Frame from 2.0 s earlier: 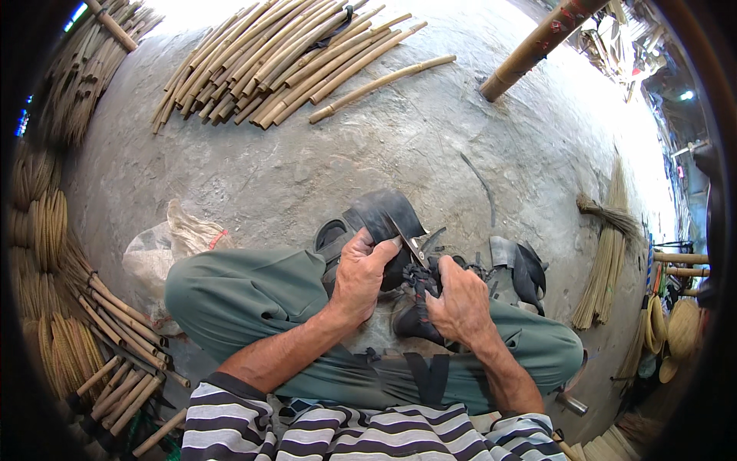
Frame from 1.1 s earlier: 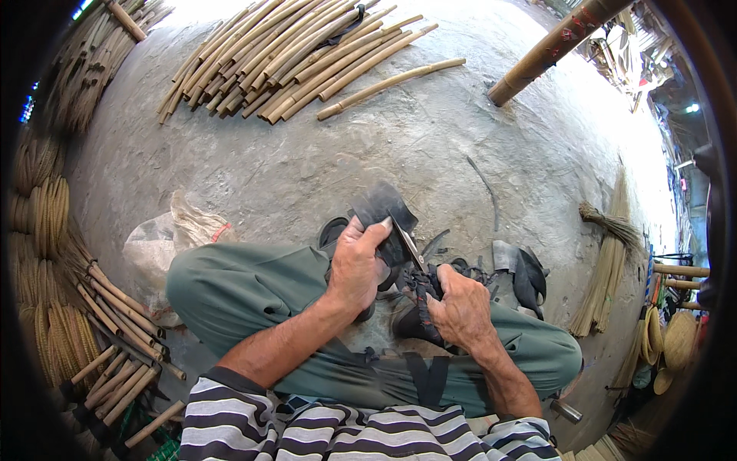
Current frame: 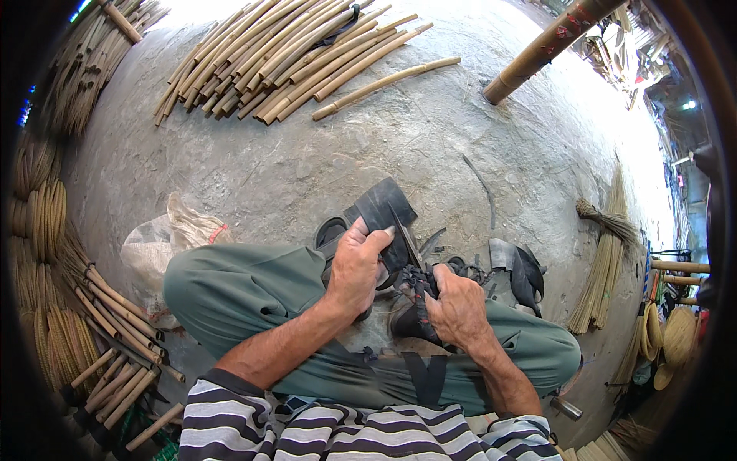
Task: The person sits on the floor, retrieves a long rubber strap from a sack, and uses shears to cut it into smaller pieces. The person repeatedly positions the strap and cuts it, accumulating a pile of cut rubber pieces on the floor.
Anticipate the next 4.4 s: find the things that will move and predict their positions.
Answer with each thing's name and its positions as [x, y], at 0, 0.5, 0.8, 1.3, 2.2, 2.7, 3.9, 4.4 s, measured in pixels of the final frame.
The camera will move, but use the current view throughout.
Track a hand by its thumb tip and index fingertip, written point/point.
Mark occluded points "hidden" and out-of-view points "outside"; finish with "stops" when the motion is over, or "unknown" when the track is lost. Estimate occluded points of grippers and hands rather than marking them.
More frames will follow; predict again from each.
metal shears with black-wrapped handles: [417, 262] [419, 259] [413, 259] [415, 260] [555, 198] [423, 249] [454, 232] [466, 225]
long black rubber strap: [386, 214] [391, 224] [383, 225] [385, 234] [474, 236] [394, 250] [416, 257] [425, 260]
left hand: [389, 227]/[395, 212] [394, 236]/[401, 222] [386, 226]/[389, 218] [393, 231]/[394, 225] [427, 306]/[435, 294] [386, 217]/[403, 216] [412, 252]/[420, 247] [421, 258]/[430, 252]
right hand: [418, 294]/[439, 284] [421, 290]/[442, 279] [418, 291]/[437, 279] [417, 291]/[438, 283] [502, 233]/[505, 225] [412, 279]/[418, 259] [431, 265]/[437, 253] [447, 247]/[454, 249]

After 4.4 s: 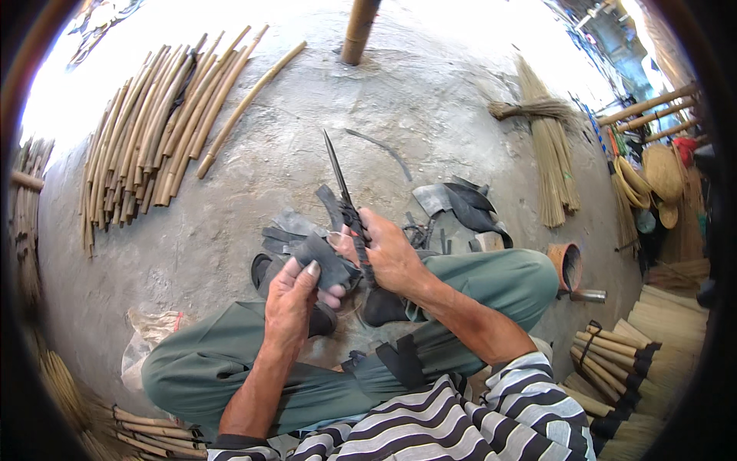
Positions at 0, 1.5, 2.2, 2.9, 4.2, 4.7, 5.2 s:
metal shears with black-wrapped handles: [349, 207] [322, 263] [325, 267] stops
long black rubber strap: [326, 263] [267, 240] [280, 246] stops
left hand: [316, 265]/[328, 253] [274, 250]/[279, 240] [280, 258]/[284, 255] [281, 260]/[284, 252] [290, 263]/[291, 243] [278, 260]/[279, 249] [268, 255]/[268, 249]
right hand: [338, 241]/[352, 235] [334, 287]/[351, 262] [337, 290]/[352, 265] [339, 296]/[356, 274] [339, 291]/[353, 268] [335, 290]/[351, 267] [339, 297]/[356, 278]

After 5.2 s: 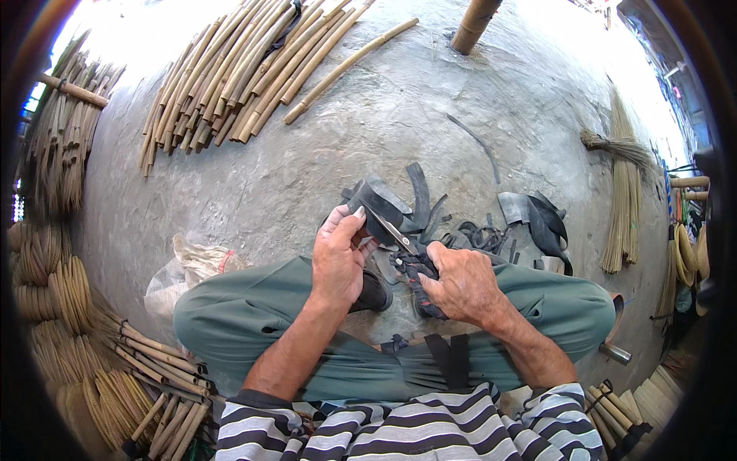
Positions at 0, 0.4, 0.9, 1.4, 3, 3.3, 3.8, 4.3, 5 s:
left hand: [360, 216]/[361, 210] [382, 231]/[386, 221] [361, 217]/[365, 212] [377, 226]/[379, 220] [378, 230]/[383, 218] [362, 218]/[365, 212] [380, 230]/[385, 218] [365, 223]/[367, 213] [379, 229]/[381, 221]
right hand: [417, 278]/[440, 264] [420, 271]/[439, 246] [418, 279]/[441, 264] [420, 276]/[441, 258] [420, 275]/[440, 254] [417, 280]/[438, 265] [424, 277]/[441, 258] [420, 276]/[436, 250] [417, 278]/[438, 257]

